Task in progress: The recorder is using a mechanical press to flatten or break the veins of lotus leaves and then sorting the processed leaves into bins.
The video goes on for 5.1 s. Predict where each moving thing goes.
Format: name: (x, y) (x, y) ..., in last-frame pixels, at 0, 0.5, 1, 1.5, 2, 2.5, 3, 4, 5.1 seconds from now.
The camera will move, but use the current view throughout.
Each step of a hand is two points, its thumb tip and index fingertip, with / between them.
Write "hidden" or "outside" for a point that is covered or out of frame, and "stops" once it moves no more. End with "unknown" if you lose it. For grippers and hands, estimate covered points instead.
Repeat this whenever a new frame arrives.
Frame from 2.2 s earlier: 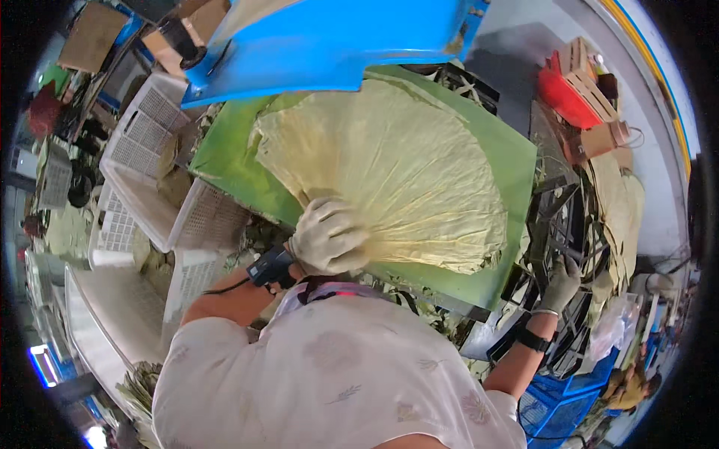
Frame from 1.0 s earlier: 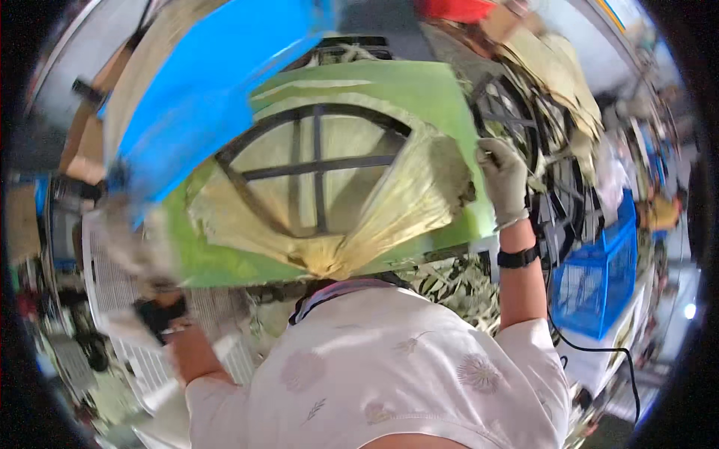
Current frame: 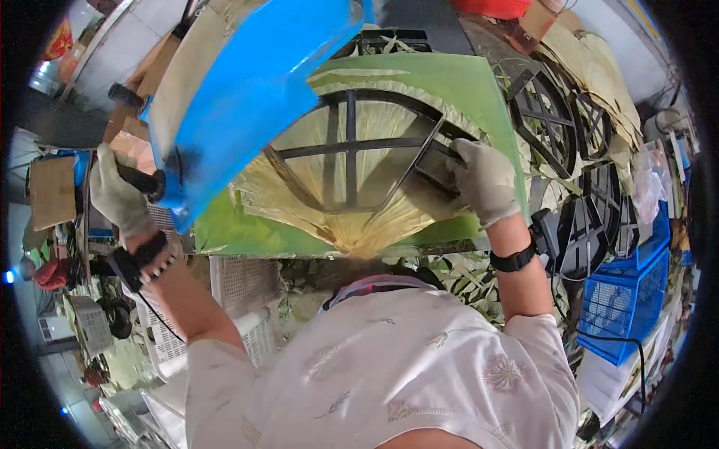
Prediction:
stack of dried lotus leaves (first): (354, 168) (354, 168) (354, 168) (354, 168) (354, 168) (354, 168) (350, 160) (342, 143) (342, 143)
small black rectangular cutting die: (447, 159) (481, 151) hidden hidden hidden hidden hidden hidden (463, 168)
blue press swing arm: (236, 95) (290, 137) (351, 123) (351, 128) (330, 126) (249, 111) (235, 60) stops
bunch of lotus leaf trimmings: hidden hidden hidden hidden hidden hidden hidden (367, 161) (570, 333)
left hand: (108, 147)/(120, 156) (120, 216)/(125, 189) (186, 220)/(188, 203) (199, 229)/(196, 207) (183, 214)/(169, 206) (115, 179)/(122, 178) (262, 209)/(260, 199) (369, 182)/(374, 107) (452, 223)/(460, 194)
right hand: (459, 162)/(460, 153) (405, 209)/(384, 160) (517, 129)/(472, 128) (499, 146)/(461, 146) (461, 205)/(432, 174) (393, 175)/(392, 144) (395, 170)/(388, 129) (388, 255)/(392, 192) (533, 245)/(564, 223)

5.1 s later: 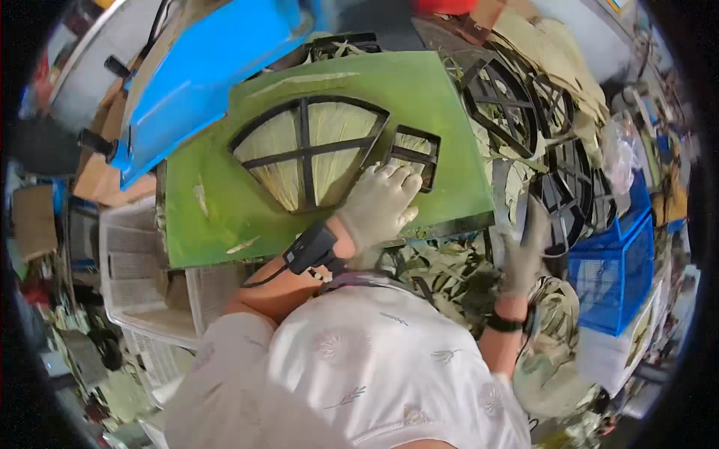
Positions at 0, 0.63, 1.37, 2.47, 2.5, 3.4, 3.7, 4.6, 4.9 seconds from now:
stack of dried lotus leaves (first): (315, 146) (315, 146) (315, 146) (315, 146) (315, 146) (315, 146) (315, 146) (315, 146) (298, 183)
large black fan-shaped cutting die: (306, 152) (306, 152) (306, 152) (306, 152) (306, 152) (313, 162) (493, 107) (492, 97) (492, 97)
small black rectangular cutting die: (413, 155) (432, 164) (510, 183) (510, 183) (510, 183) (510, 183) hidden hidden hidden
small rectangular stack of cut leaf: (412, 152) (410, 158) (383, 204) (92, 191) (92, 191) hidden hidden hidden hidden
left hand: (411, 212)/(415, 182) (405, 230)/(407, 209) (370, 261)/(378, 252) (85, 175)/(86, 167) (86, 183)/(88, 174) (275, 174)/(259, 151) (263, 219)/(251, 207) (274, 214)/(253, 201) (260, 249)/(223, 248)
right hand: (503, 225)/(532, 198) (433, 191)/(451, 160) (385, 204)/(387, 163) (406, 181)/(411, 161) (401, 179)/(404, 156) (364, 172)/(366, 165) (492, 132)/(500, 127) (419, 89)/(425, 69) (347, 155)/(343, 118)

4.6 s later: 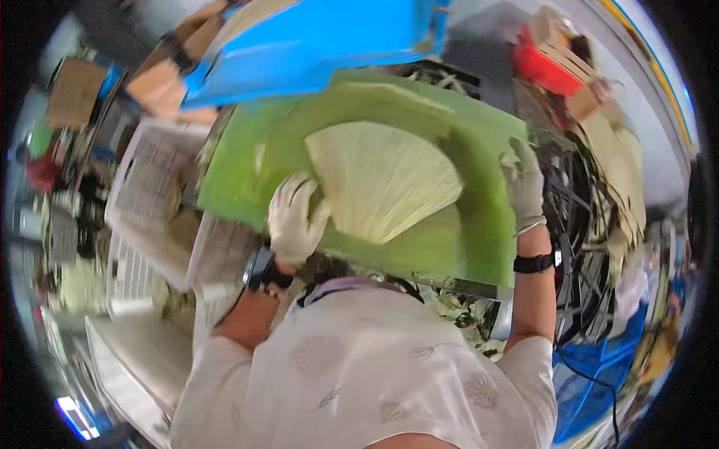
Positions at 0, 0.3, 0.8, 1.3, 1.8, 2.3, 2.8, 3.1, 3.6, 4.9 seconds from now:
stack of dried lotus leaves (first): (382, 180) (352, 186) (292, 209) (129, 234) (172, 318) stops
left hand: (327, 204)/(314, 183) (298, 229)/(263, 212) (256, 247)/(251, 228) (129, 276)/(128, 273) (170, 321)/(173, 317) (173, 310)/(173, 309) (124, 339)/(123, 341) (192, 430)/(189, 444) outside outside
right hand: (502, 155)/(513, 139) (415, 183)/(427, 148) (397, 188)/(394, 166) (256, 187)/(260, 162) (263, 168)/(258, 148) (225, 175)/(223, 154) (165, 207)/(161, 197) (167, 229)/(161, 224) (164, 246)/(158, 245) (175, 269)/(170, 271)

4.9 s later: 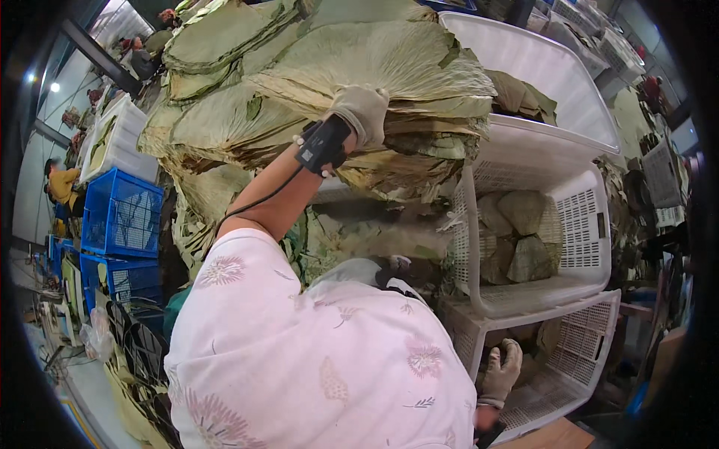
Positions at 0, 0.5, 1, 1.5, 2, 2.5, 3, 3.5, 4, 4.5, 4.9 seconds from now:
stack of dried lotus leaves (second): (376, 65) (379, 64) (375, 58) outside (600, 195) (673, 277) (631, 393) hidden outside outside outside
left hand: (373, 130)/(373, 103) (374, 123)/(377, 106) (367, 122)/(369, 93) outside (538, 223)/(565, 194) (599, 347)/(638, 318) (611, 366)/(629, 355) (598, 380)/(605, 376) (550, 414)/(549, 425) outside outside
right hand: (495, 353)/(505, 343) (481, 350)/(491, 343) (485, 343)/(494, 337) (492, 337)/(503, 326) (567, 360)/(594, 318) (583, 427)/(601, 406) outside outside outside outside (223, 438)/(232, 444)

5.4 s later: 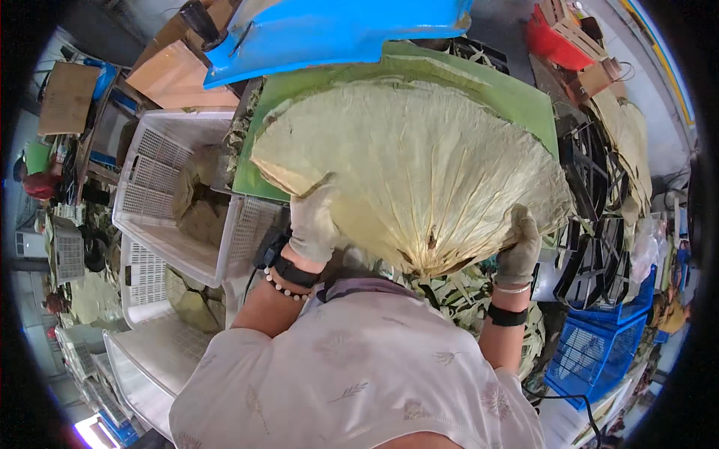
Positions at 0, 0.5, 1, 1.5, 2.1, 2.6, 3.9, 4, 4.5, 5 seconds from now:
large black fan-shaped cutting die: (588, 171) (588, 171) (588, 171) (589, 165) (584, 153) (432, 127) (384, 113) (400, 112) (362, 121) (383, 119)
stack of dried lotus leaves (second): (410, 174) (415, 149) (415, 141) (435, 144) (418, 144) (376, 141) (443, 147) (447, 147) (434, 155) (435, 150)
black fan-shaped cutting die: (609, 247) (609, 247) (609, 247) (609, 247) (609, 247) (609, 247) (609, 247) (610, 243) (601, 261) (617, 247)
left hand: (345, 197)/(352, 181) (309, 129)/(272, 114) (424, 244)/(429, 212) (412, 239)/(406, 212) (419, 232)/(425, 210) (424, 229)/(432, 209) (388, 213)/(389, 205) (402, 224)/(404, 204) (369, 242)/(380, 210) (403, 239)/(414, 210)
right hand: (528, 212)/(517, 206) (512, 182)/(512, 177) (534, 183)/(529, 179) (594, 210)/(601, 202) (589, 166)/(589, 160) (450, 135)/(448, 120) (591, 241)/(592, 239) (600, 250)/(602, 249) (612, 281)/(612, 280) (624, 259)/(628, 254)

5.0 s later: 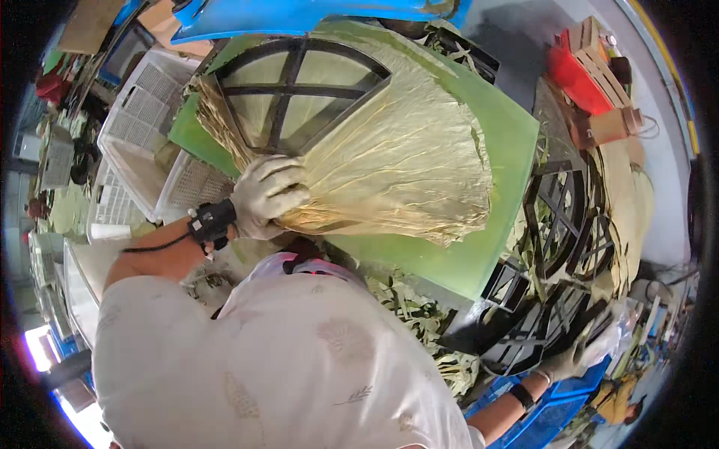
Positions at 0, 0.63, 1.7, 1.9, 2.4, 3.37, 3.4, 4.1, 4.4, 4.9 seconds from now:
large black fan-shaped cutting die: (286, 92) (279, 85) (279, 85) (279, 85) (284, 83) (290, 79) (291, 80) (301, 89) stops
blue press swing arm: (292, 13) (292, 13) (292, 13) (292, 13) (292, 13) (292, 13) (292, 13) (292, 13) (292, 13) outside
stack of dried lotus leaves (second): (359, 140) (341, 133) (331, 132) (326, 130) (333, 131) stops
black fan-shaped cutting die: (573, 326) (421, 145) (402, 142) (403, 142) (406, 144) (397, 133) (395, 126) (407, 144) (405, 144) (400, 134)
left hand: (294, 223)/(306, 196) (304, 214)/(314, 192) (298, 220)/(308, 192) (267, 184)/(276, 165) (306, 159)/(299, 145) (310, 156)/(313, 135) (314, 157)/(321, 133) (228, 91)/(230, 71) (205, 60)/(206, 43) outside
right hand: (576, 342)/(583, 338) (442, 176)/(455, 159) (405, 164)/(425, 146) (412, 170)/(429, 150) (414, 176)/(428, 149) (402, 153)/(410, 125) (405, 155)/(414, 126) (427, 166)/(438, 140) (420, 169)/(433, 143) (410, 163)/(423, 135)

